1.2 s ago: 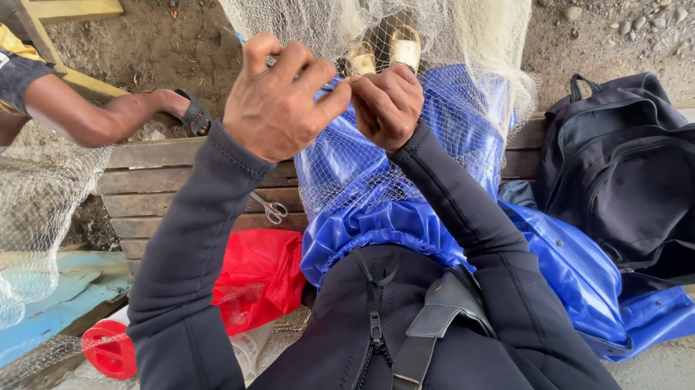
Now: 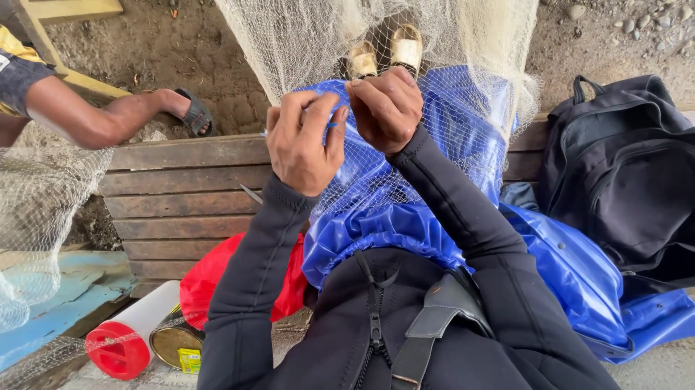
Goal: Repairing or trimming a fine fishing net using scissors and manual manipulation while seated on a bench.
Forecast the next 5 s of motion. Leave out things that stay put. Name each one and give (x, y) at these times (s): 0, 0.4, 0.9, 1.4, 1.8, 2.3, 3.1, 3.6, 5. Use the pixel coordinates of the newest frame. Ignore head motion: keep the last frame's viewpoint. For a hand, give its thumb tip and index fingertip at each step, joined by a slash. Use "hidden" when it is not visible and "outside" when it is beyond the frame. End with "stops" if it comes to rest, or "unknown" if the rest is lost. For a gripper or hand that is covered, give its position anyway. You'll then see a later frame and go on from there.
blue netting needle: (320, 126) (316, 151) (319, 152) (326, 154) (326, 149) (329, 136) (336, 110) (342, 178) (355, 104)
fine white fishing net: (391, 78) (382, 83) (385, 85) (389, 86) (390, 89) (388, 87) (381, 93) stops
left hand: (341, 106)/(337, 99) (337, 127)/(341, 119) (340, 132)/(344, 120) (335, 132)/(346, 124) (334, 132)/(341, 121) (337, 153)/(348, 134) (328, 121)/(334, 102) (342, 187)/(345, 167) (345, 120)/(348, 112)
right hand: (353, 88)/(352, 86) (345, 89)/(348, 87) (346, 93)/(350, 94) (350, 91)/(355, 91) (358, 100)/(365, 102) (354, 90)/(358, 92) (361, 101)/(362, 105) (367, 97)/(361, 99) (367, 117)/(355, 121)

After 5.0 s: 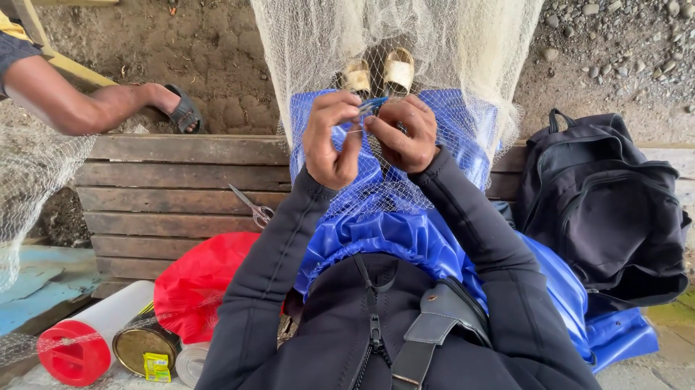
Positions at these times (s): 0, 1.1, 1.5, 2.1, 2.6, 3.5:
blue netting needle: (366, 106) (383, 94) (391, 74) (377, 89) (299, 59) (316, 123)
left hand: (355, 120)/(359, 113) (387, 98)/(385, 79) (388, 78)/(371, 75) (380, 88)/(397, 83) (353, 93)/(343, 96) (313, 120)/(327, 91)
right hand: (374, 120)/(363, 123) (377, 117)/(372, 114) (375, 113)/(369, 107) (374, 107)/(366, 104) (374, 106)/(368, 105) (367, 99)/(368, 92)

